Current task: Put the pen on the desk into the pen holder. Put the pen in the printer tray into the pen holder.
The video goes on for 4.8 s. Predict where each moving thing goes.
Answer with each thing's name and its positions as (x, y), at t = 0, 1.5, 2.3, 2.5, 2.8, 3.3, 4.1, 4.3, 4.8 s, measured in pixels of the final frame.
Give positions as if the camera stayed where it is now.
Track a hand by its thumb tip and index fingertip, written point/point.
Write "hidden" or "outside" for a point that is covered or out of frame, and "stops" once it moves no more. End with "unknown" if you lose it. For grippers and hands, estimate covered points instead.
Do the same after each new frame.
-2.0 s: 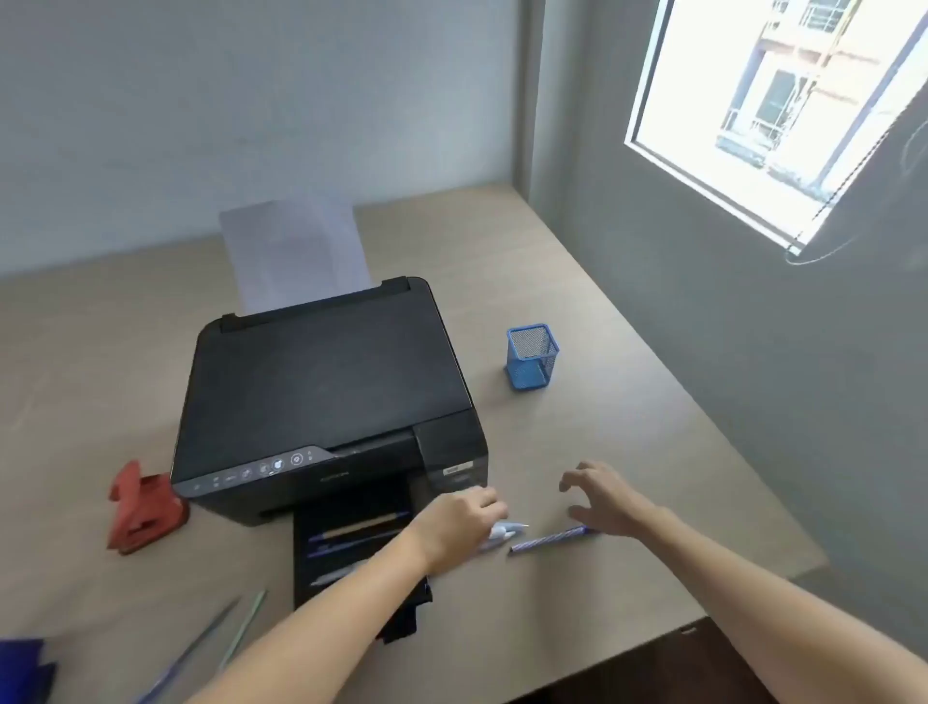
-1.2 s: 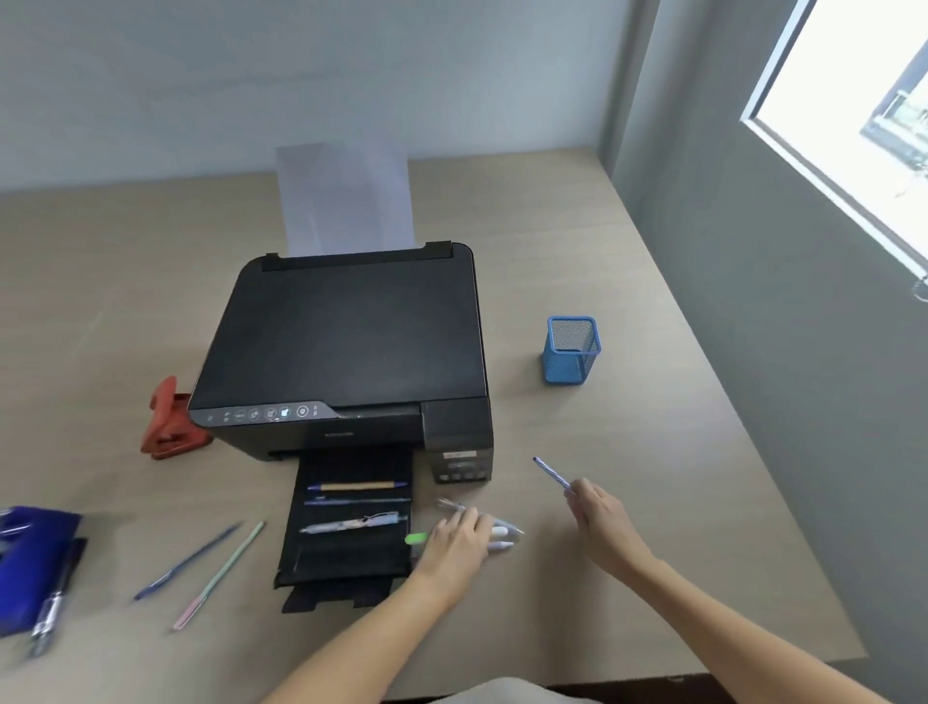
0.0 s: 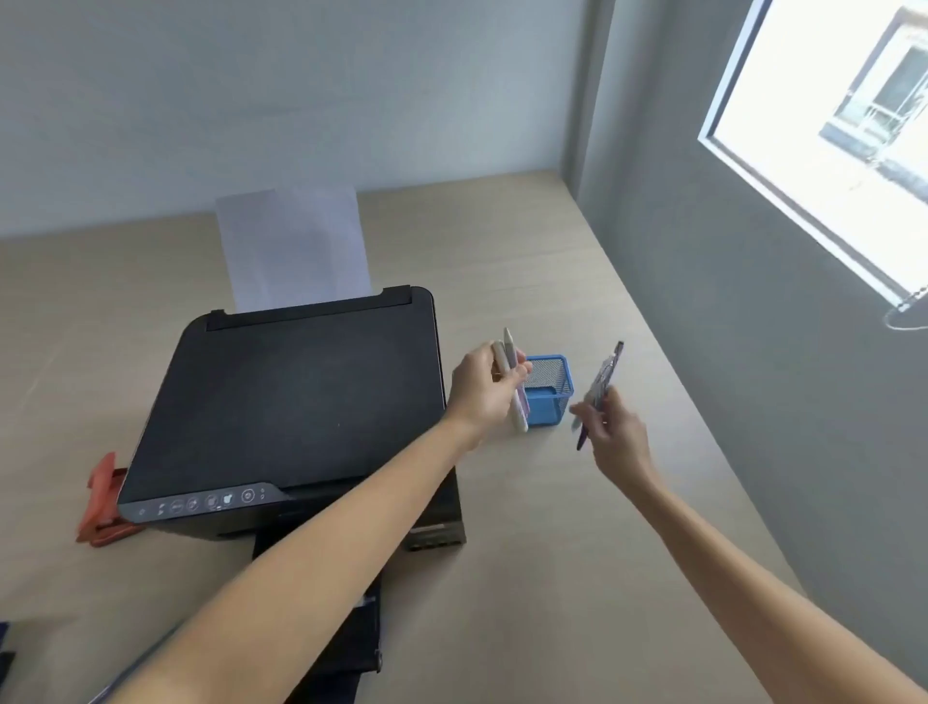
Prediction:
light blue click pen: hidden (345, 604) (245, 581) (242, 517) (329, 418) (518, 357) hidden hidden hidden
tan and blue pair of pens: hidden (316, 565) (337, 573) (331, 537) (539, 410) (579, 350) hidden hidden hidden
green and pink pen: (172, 676) (172, 676) (172, 676) (172, 676) (172, 676) (172, 676) (172, 676) (172, 676) (160, 694)
left hand: (525, 367)/(523, 369) (305, 628)/(308, 604) (172, 634)/(186, 651) (170, 574)/(195, 572) (314, 433)/(320, 437) (525, 361)/(529, 364) (304, 397)/(311, 393) (129, 526)/(132, 531) (98, 686)/(108, 680)
right hand: (581, 408)/(586, 414) (324, 574)/(320, 579) (309, 597)/(322, 572) (303, 568)/(314, 561) (489, 434)/(494, 440) (560, 355)/(558, 358) (432, 341)/(421, 334) (241, 413)/(223, 412) (169, 670)/(163, 670)

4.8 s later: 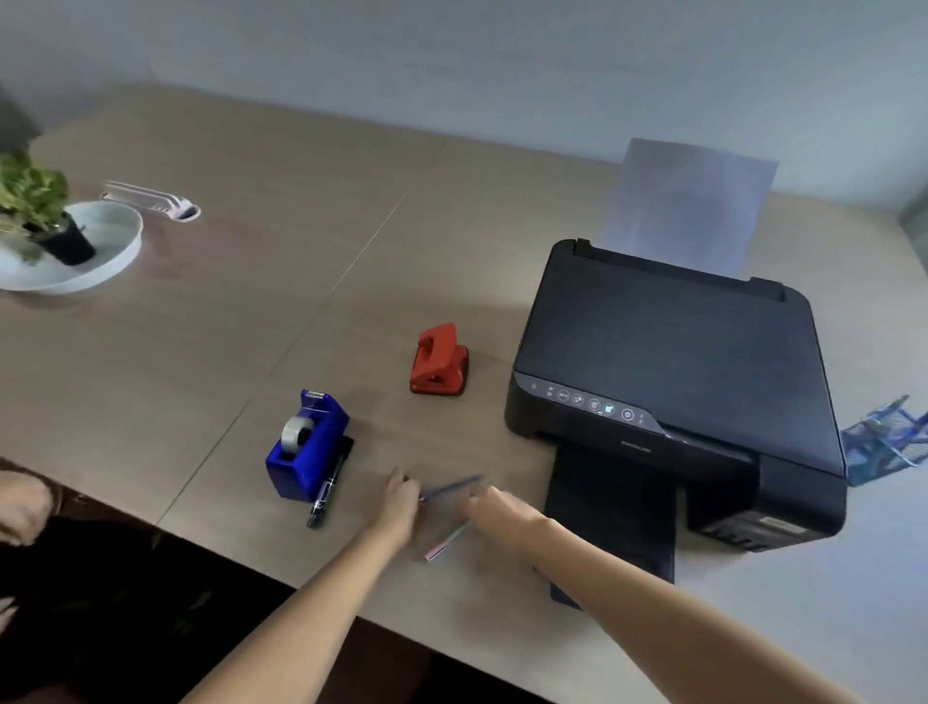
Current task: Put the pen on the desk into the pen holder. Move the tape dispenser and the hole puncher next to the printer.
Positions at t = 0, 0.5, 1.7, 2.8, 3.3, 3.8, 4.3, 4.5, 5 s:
thin blue ballpoint pen: (439, 491) (365, 470) outside hidden hidden hidden hidden hidden hidden
green and pink pen: (457, 533) (466, 489) outside hidden hidden hidden hidden hidden hidden
black and silver marker: (329, 483) (330, 469) outside hidden hidden hidden hidden hidden hidden
blue tape dispenser: (306, 446) (306, 446) (306, 446) (306, 446) (306, 446) (306, 446) (316, 444) (318, 446) (330, 440)
red hole puncher: (439, 361) (439, 361) (439, 361) (439, 361) (439, 361) (439, 361) (439, 361) (435, 360) (417, 329)
blue mesh pen holder: (880, 446) (880, 446) (880, 446) (864, 421) stops
left hand: (415, 501)/(414, 500) (354, 520)/(342, 508) (908, 392)/(909, 412) (865, 361)/(889, 399) (898, 317)/(893, 358) (644, 294)/(638, 324) (334, 436)/(306, 424) (323, 452)/(296, 442) (337, 437)/(323, 449)
right hand: (486, 520)/(471, 517) (487, 497)/(488, 494) outside (919, 421)/(897, 415) outside (722, 305)/(702, 306) (446, 347)/(457, 340) (433, 358)/(443, 355) (424, 336)/(423, 338)

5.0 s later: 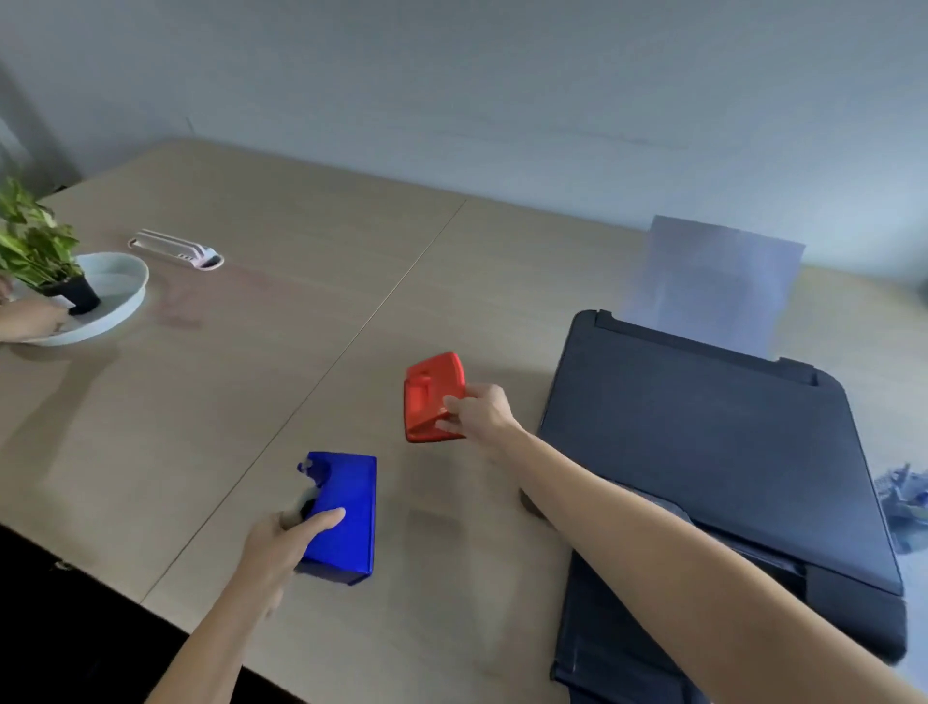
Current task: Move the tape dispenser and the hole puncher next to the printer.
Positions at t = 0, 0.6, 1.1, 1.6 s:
blue tape dispenser: (338, 515) outside outside outside
red hole puncher: (435, 398) outside outside outside
left hand: (347, 521)/(329, 528) (915, 628)/(887, 606) outside outside/(891, 618)
right hand: (444, 408)/(442, 411) outside outside outside

